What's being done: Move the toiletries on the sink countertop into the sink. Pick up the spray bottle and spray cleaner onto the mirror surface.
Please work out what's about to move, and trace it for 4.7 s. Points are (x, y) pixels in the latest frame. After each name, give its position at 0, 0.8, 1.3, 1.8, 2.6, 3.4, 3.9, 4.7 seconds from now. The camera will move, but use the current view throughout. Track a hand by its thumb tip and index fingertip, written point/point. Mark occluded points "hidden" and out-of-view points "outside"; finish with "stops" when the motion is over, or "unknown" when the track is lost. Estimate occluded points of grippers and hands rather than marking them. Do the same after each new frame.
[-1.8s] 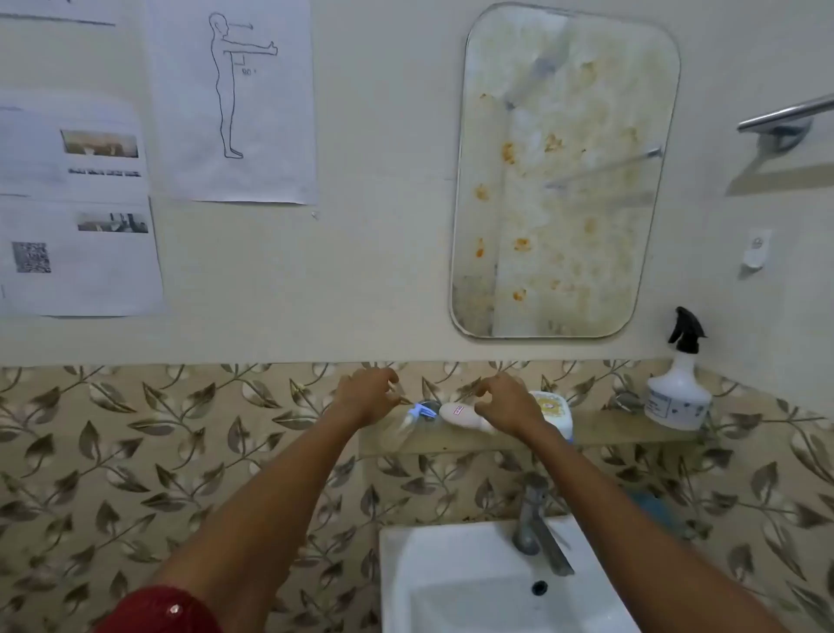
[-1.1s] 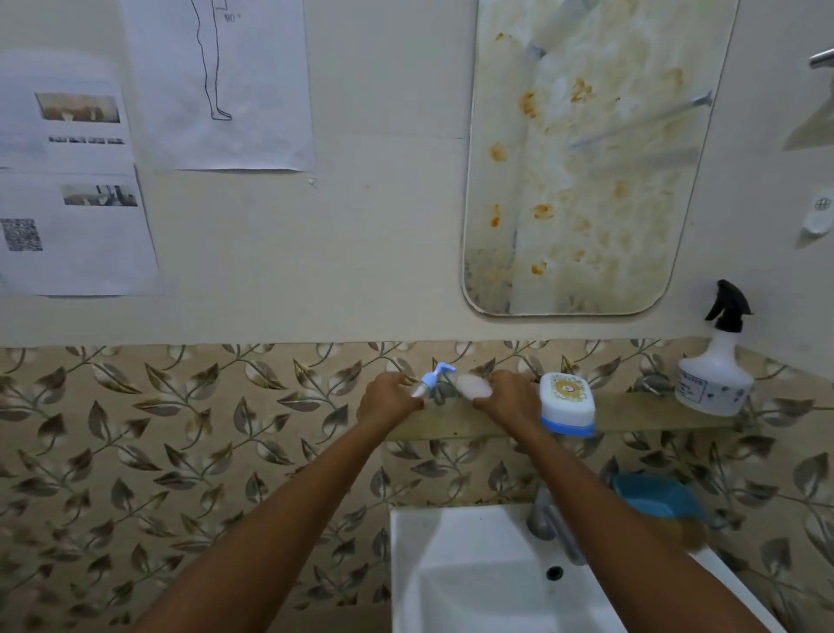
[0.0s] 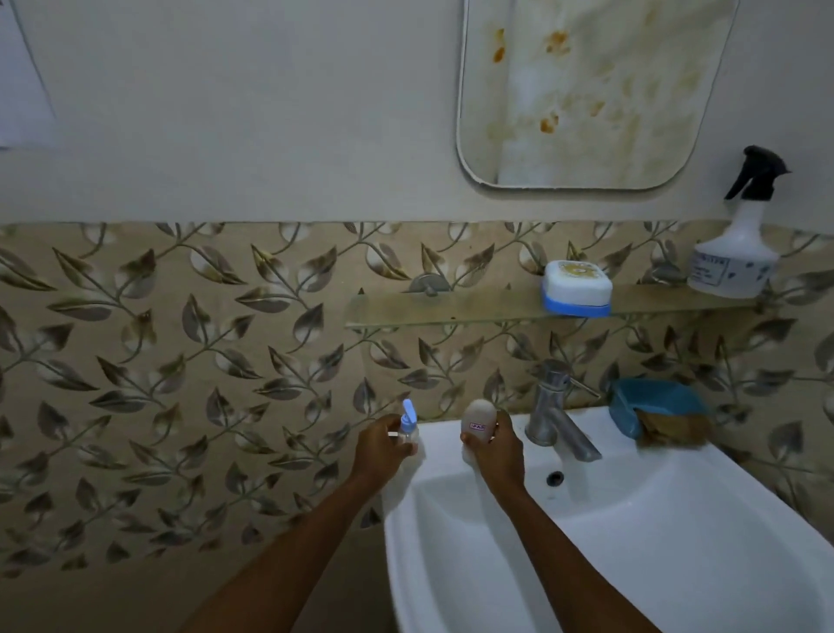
small pale pink bottle: (478, 424) (468, 423) (456, 421) (456, 420) (456, 420) (456, 420) (456, 420) hidden
white and blue soap box: (577, 287) (577, 287) (577, 287) (577, 287) (579, 274) (507, 425) (500, 418) (515, 322)
left hand: (414, 451)/(408, 429) (422, 451)/(408, 422) (425, 447)/(411, 419) (427, 415)/(422, 389) (434, 340)/(447, 338) (450, 293)/(467, 298) (442, 296)/(460, 299) (516, 164)/(525, 173)
right hand: (460, 433)/(484, 421) (448, 438)/(470, 427) (438, 437)/(462, 426) (549, 397)/(556, 383) (555, 287)/(612, 267) (484, 454)/(530, 426) (489, 451)/(527, 420) (739, 198)/(795, 191)

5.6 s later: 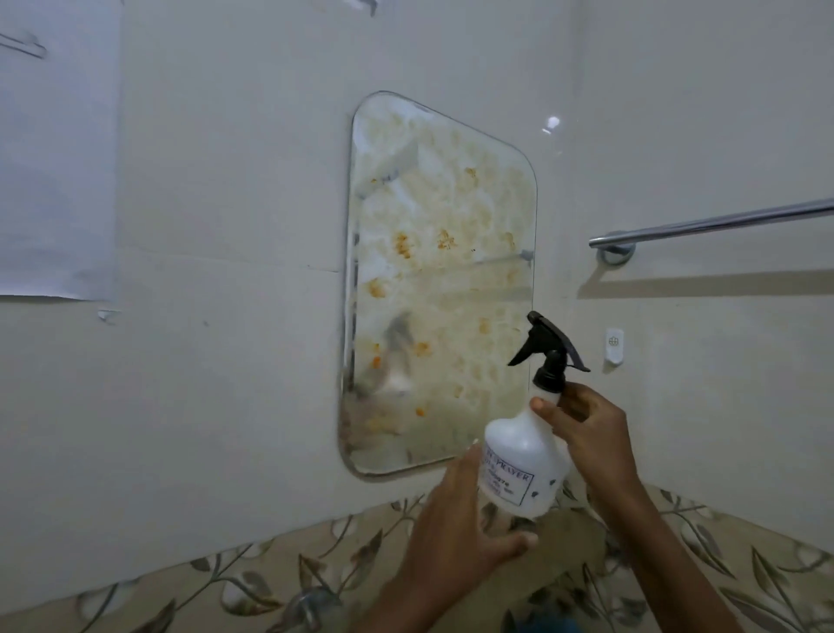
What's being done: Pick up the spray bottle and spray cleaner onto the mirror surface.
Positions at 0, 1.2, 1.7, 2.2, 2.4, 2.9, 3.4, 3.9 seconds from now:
white spray bottle with black trigger: (526, 444) (530, 301) (511, 292) (559, 288) (577, 285) (595, 320) (565, 352) (526, 394)
left hand: (543, 534)/(481, 430) (339, 223)/(325, 175) (342, 222)/(324, 187) (341, 226)/(320, 185) (340, 228)/(317, 186) (340, 226)/(318, 184) (325, 219)/(318, 180) (319, 221)/(319, 178)
right hand: (534, 401)/(541, 383) (498, 218)/(486, 225) (475, 210)/(464, 219) (538, 209)/(531, 216) (556, 214)/(549, 221) (572, 254)/(564, 257) (535, 276)/(523, 276) (484, 307)/(470, 305)

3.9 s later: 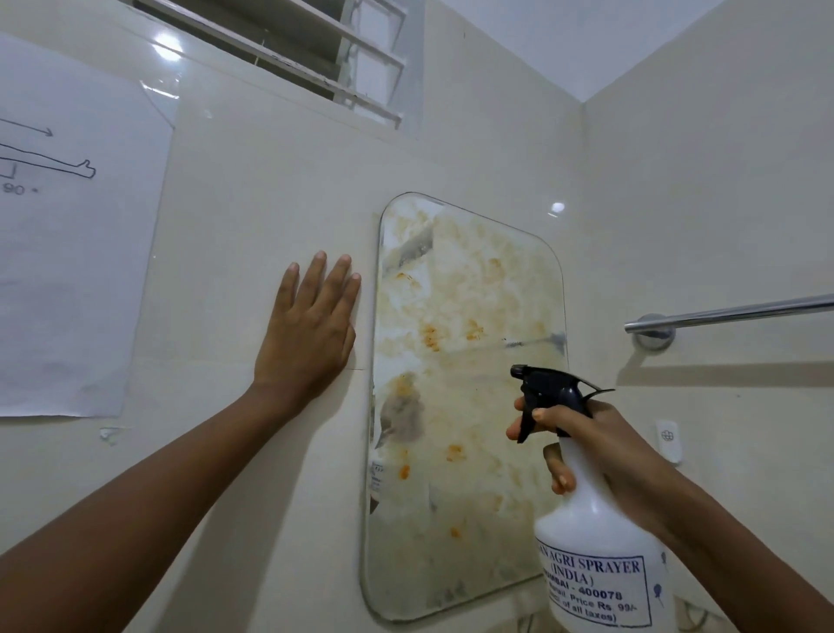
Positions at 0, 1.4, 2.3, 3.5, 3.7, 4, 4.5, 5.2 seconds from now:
white spray bottle with black trigger: (593, 522) outside (694, 507) (651, 495) (650, 442) (634, 431) outside outside
left hand: (345, 318)/(347, 274) (348, 317)/(349, 272) (350, 317)/(350, 272) (350, 318)/(350, 273) (350, 319)/(349, 274) (351, 320)/(351, 273) (347, 318)/(351, 275) (320, 361)/(333, 321)
right hand: (531, 411)/(513, 408) (659, 614)/(642, 611) (648, 406)/(636, 407) (616, 400)/(605, 405) (615, 354)/(608, 360) (596, 335)/(584, 337) (657, 551)/(637, 538) outside

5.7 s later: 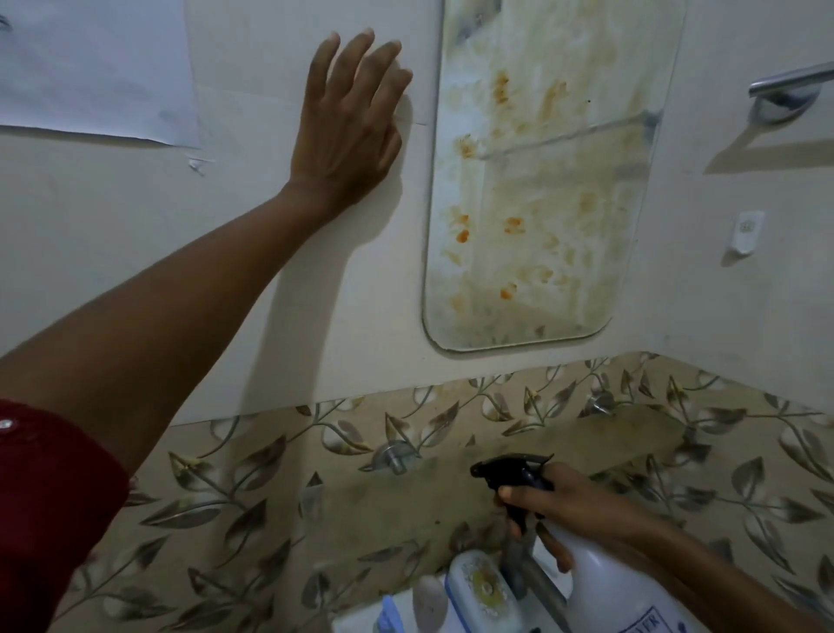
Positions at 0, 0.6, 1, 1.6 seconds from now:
white spray bottle with black trigger: (602, 582) (728, 552) (756, 527) (722, 566)
right hand: (497, 489)/(485, 494) (640, 452)/(635, 466) (696, 436)/(691, 458) (636, 463)/(627, 467)

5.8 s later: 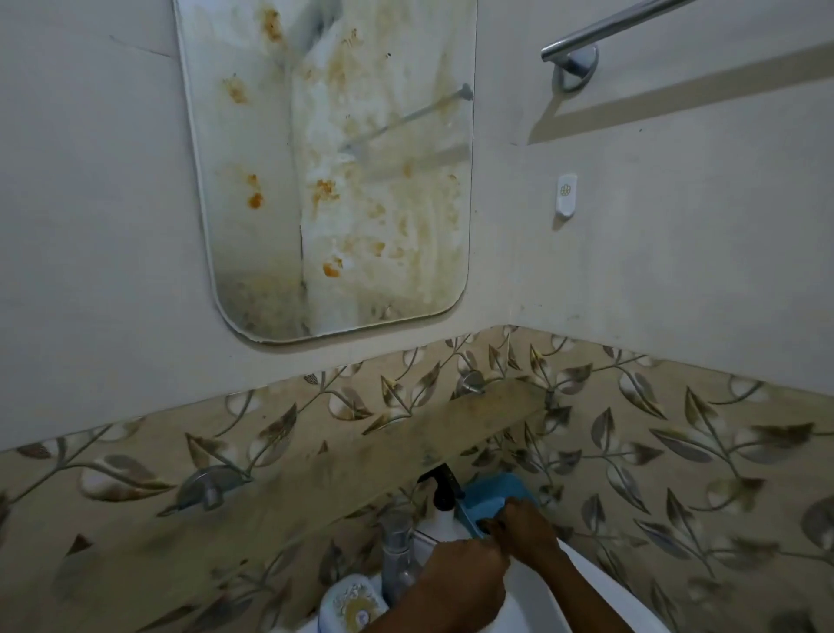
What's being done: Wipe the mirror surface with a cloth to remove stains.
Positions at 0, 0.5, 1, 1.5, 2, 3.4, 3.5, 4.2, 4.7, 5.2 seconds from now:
brown cleaning cloth: hidden (508, 468) (610, 440) (443, 310) (275, 293) (399, 231) (359, 208) (354, 289) (446, 184) (268, 75)
left hand: (490, 563)/(491, 555) (504, 537)/(500, 492) (593, 463)/(616, 395) (233, 130)/(237, 93) (187, 91)/(177, 6) (197, 110)/(177, 7) (196, 107)/(178, 8) (188, 95)/(173, 2) (187, 96)/(171, 4) (143, 50)/outside
right hand: (488, 520)/(501, 543) (530, 457)/(523, 470) (648, 416)/(589, 399) (468, 259)/(449, 285) (225, 310)/(243, 299) (378, 205)/(413, 182) (331, 184)/(368, 152) (332, 278)/(360, 242) (443, 142)/(469, 143) (218, 54)/outside

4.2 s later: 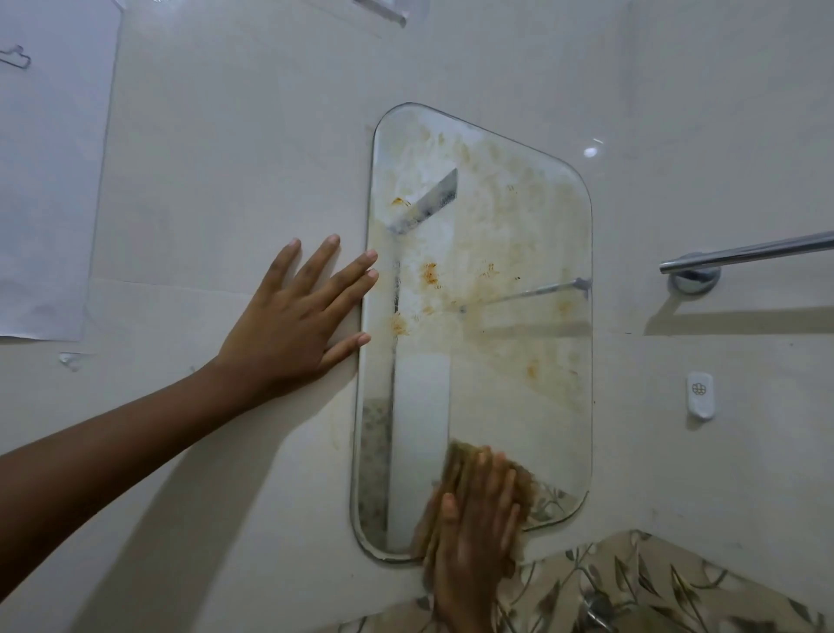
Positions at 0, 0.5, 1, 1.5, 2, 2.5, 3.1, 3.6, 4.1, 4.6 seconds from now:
brown cleaning cloth: (480, 502) (568, 382) (429, 318) (485, 426) (565, 299) (433, 212) (410, 243) (445, 150) (555, 205) (557, 325)
left hand: (362, 330)/(364, 266) (361, 331)/(362, 267) (339, 306)/(357, 255) (369, 349)/(361, 274) (370, 353)/(365, 275) (382, 348)/(375, 255) (381, 352)/(391, 274) (375, 353)/(383, 289) stops
right hand: (457, 488)/(485, 447) (566, 347)/(589, 342) (393, 305)/(415, 257) (461, 420)/(480, 378) (565, 272)/(591, 265) (399, 197)/(414, 150) (375, 241)/(378, 192) (419, 135)/(427, 91) (548, 185)/(564, 163) (552, 306)/(582, 291)

